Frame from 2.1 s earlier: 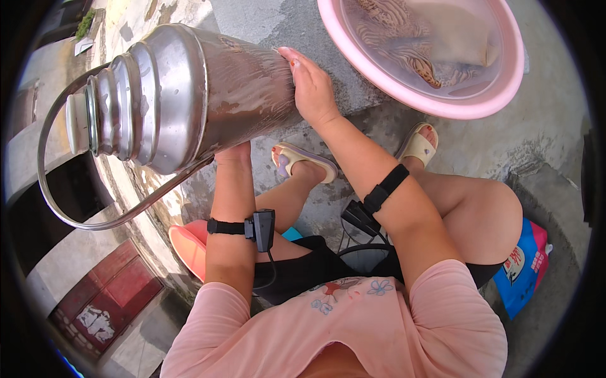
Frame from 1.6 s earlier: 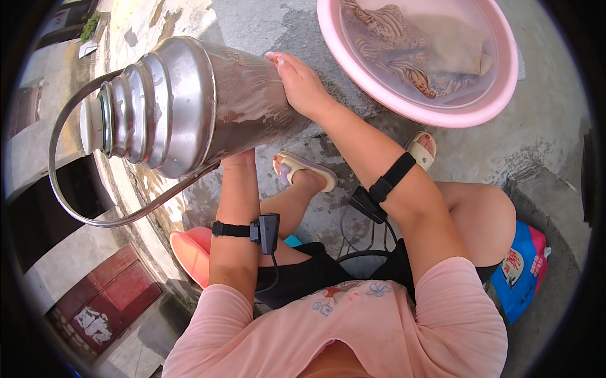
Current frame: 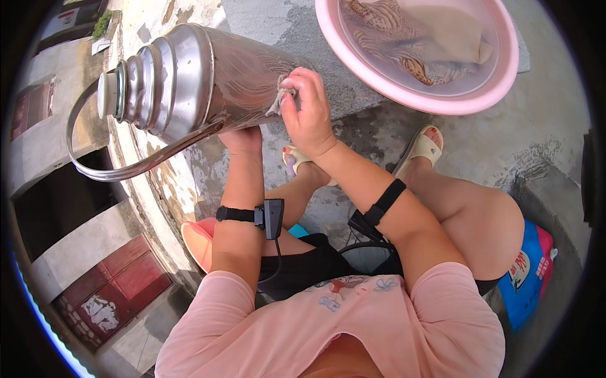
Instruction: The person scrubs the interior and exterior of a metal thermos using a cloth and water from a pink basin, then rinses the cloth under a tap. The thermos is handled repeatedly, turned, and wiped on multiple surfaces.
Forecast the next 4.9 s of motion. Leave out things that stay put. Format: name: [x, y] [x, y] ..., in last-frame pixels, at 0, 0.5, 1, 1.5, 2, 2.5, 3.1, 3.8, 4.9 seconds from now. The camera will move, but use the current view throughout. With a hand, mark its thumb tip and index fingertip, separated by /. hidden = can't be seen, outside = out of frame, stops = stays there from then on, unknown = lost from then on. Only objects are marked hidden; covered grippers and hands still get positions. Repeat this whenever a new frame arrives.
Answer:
metal thermos: [204, 83] [200, 117] [173, 113] [165, 93] hidden hidden hidden [138, 108] hidden
small grey cloth: [281, 95] [289, 73] [276, 73] [246, 154] [299, 136] [281, 128] [249, 137] [240, 178] [225, 199]
left hand: [212, 103]/[226, 85] [182, 115]/[200, 94] [152, 134]/[165, 110] [131, 135]/[139, 102] unknown
right hand: [284, 93]/[285, 80] [297, 67]/[291, 56] [283, 72]/[268, 66] [259, 173]/[235, 136] [335, 129]/[305, 96] [289, 153]/[268, 108] [244, 155]/[242, 102] [242, 207]/[234, 169] [247, 199]/[228, 199]

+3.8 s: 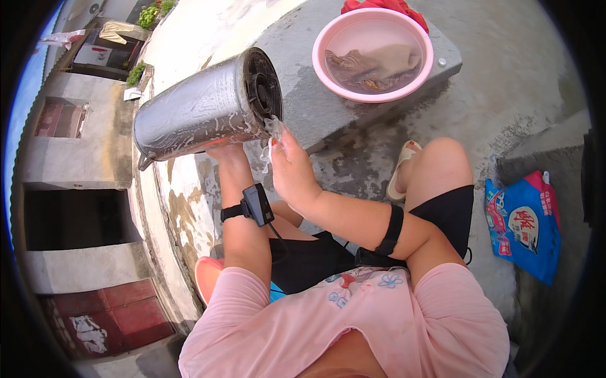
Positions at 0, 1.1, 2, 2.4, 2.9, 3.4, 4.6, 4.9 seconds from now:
metal thermos: [204, 110] hidden hidden hidden hidden [205, 136] hidden hidden
small grey cloth: [273, 130] [263, 139] [258, 110] [258, 113] [246, 114] [249, 128] [261, 102] [252, 108]
right hand: [272, 145]/[269, 129] [275, 143]/[265, 135] [272, 110]/[258, 105] [271, 113]/[258, 105] [257, 118]/[245, 110] [262, 138]/[251, 128] [269, 110]/[262, 97] [264, 113]/[252, 98]

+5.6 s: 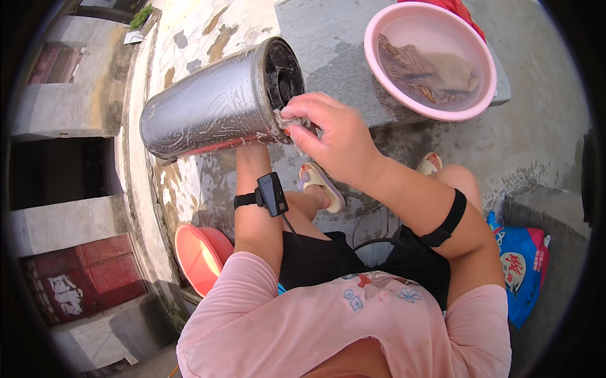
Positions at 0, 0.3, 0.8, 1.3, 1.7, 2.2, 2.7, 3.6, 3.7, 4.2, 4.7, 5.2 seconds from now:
metal thermos: [216, 104] [233, 98] [232, 99] [232, 99] [244, 92] [243, 90] [247, 84] [234, 82] [236, 82] [251, 73] [260, 73] [260, 68]
small grey cloth: [289, 121] [301, 90] [285, 107] [293, 99] [329, 79] [327, 83] [322, 52] [330, 128] [332, 112] [344, 75] [354, 83] [357, 45]
left hand: [236, 96]/[246, 78] [244, 99]/[260, 74] unknown
right hand: [292, 127]/[285, 111] [305, 99]/[305, 85] [300, 118]/[299, 110] [306, 129]/[301, 124] [335, 76]/[333, 66] [334, 81]/[332, 72] [332, 61]/[328, 54] [325, 103]/[324, 96] [331, 87]/[329, 79] [344, 82]/[347, 69] [342, 84]/[346, 75] [363, 45]/[351, 35]

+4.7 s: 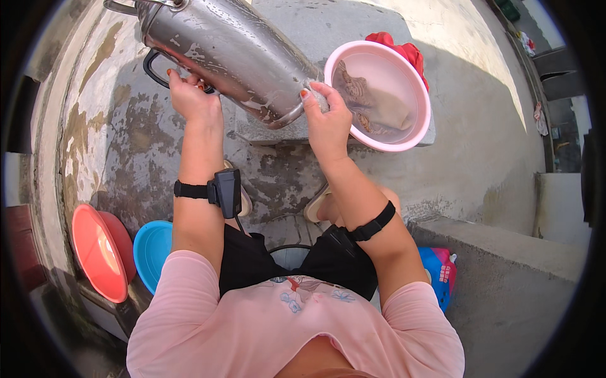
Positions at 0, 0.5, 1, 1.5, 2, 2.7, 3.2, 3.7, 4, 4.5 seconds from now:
metal thermos: [225, 55] [235, 49] [226, 44] [232, 57] [245, 50] [269, 55] [276, 67] [281, 68] [283, 66] [274, 74]
small grey cloth: [317, 96] [332, 64] [331, 70] [320, 102] [311, 130] [308, 101] [311, 108] [313, 112] [313, 111] [309, 117]
left hand: [172, 71]/[185, 77] [173, 69]/[188, 62] [168, 64]/[184, 46] [174, 68]/[192, 50] [175, 61]/[191, 70] [214, 53]/[222, 69] [235, 54]/[242, 70] [247, 55]/[252, 70] [251, 56]/[254, 70] [228, 70]/[237, 83]
right hand: [307, 93]/[312, 87] [337, 67]/[330, 54] [338, 75]/[331, 60] [338, 74]/[310, 68] [311, 99]/[299, 104] [305, 104]/[306, 90] [313, 107]/[310, 94] [319, 103]/[316, 90] [321, 102]/[316, 89] [319, 107]/[309, 96]

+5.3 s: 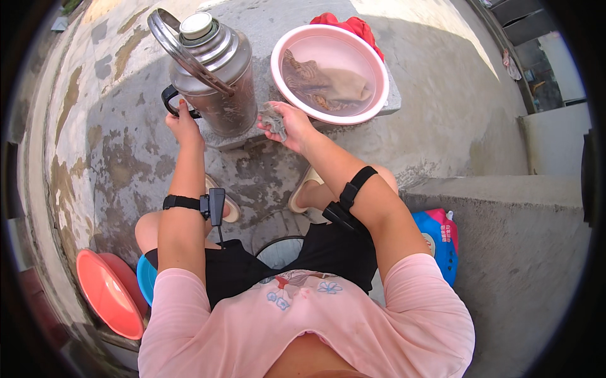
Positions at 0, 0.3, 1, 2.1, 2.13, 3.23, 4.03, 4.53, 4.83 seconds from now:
small grey cloth: [273, 121] [259, 128] [304, 130] [290, 150] [292, 151] [311, 158] [297, 153] [300, 155] [301, 161]
pink basin with soaking cloths: [329, 74] [329, 74] [328, 74] [322, 89] stops
left hand: [181, 101]/[183, 106] [247, 125]/[259, 129] [300, 110]/[306, 114] [284, 132]/[293, 132] [285, 133]/[296, 134] [307, 137]/[319, 139] [293, 146]/[302, 145] [282, 144]/[288, 149] [285, 134]/[307, 140]
right hand: [275, 107]/[264, 104] [266, 129]/[267, 115] [339, 126]/[342, 123] [308, 110]/[302, 120] [307, 111]/[301, 120] [305, 111]/[301, 118] [301, 165]/[299, 155] [310, 162]/[301, 154] [307, 132]/[300, 128]

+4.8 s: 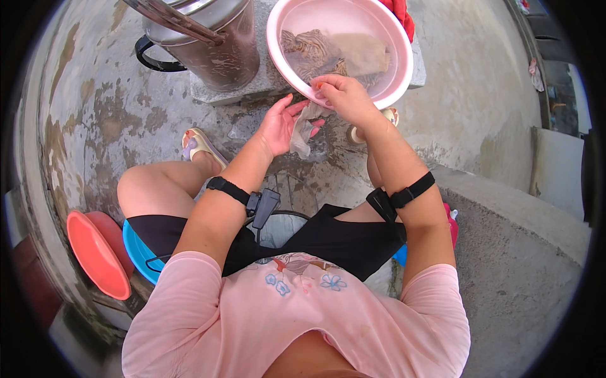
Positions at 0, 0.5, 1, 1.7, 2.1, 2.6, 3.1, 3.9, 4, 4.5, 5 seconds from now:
metal thermos: [210, 40] [210, 40] [210, 40] [210, 40] [210, 40] [210, 40] [197, 26] [214, 11] stops
small grey cloth: [305, 128] [285, 121] [290, 112] [278, 106] [269, 103] [253, 60] outside outside outside [248, 9] [246, 40]
left hand: [291, 94]/[315, 104] [280, 99]/[304, 100] [295, 105]/[301, 104] [268, 82]/[302, 94] [258, 90]/[284, 105] [292, 109]/[287, 106] [181, 8]/outside outside outside outside outside
right hand: [317, 95]/[309, 89] [316, 71]/[307, 83] [328, 68]/[319, 67] [284, 119]/[276, 99] [278, 107]/[275, 95] [283, 111]/[286, 114] outside outside outside [255, 2]/[242, 5] [249, 35]/[255, 22]

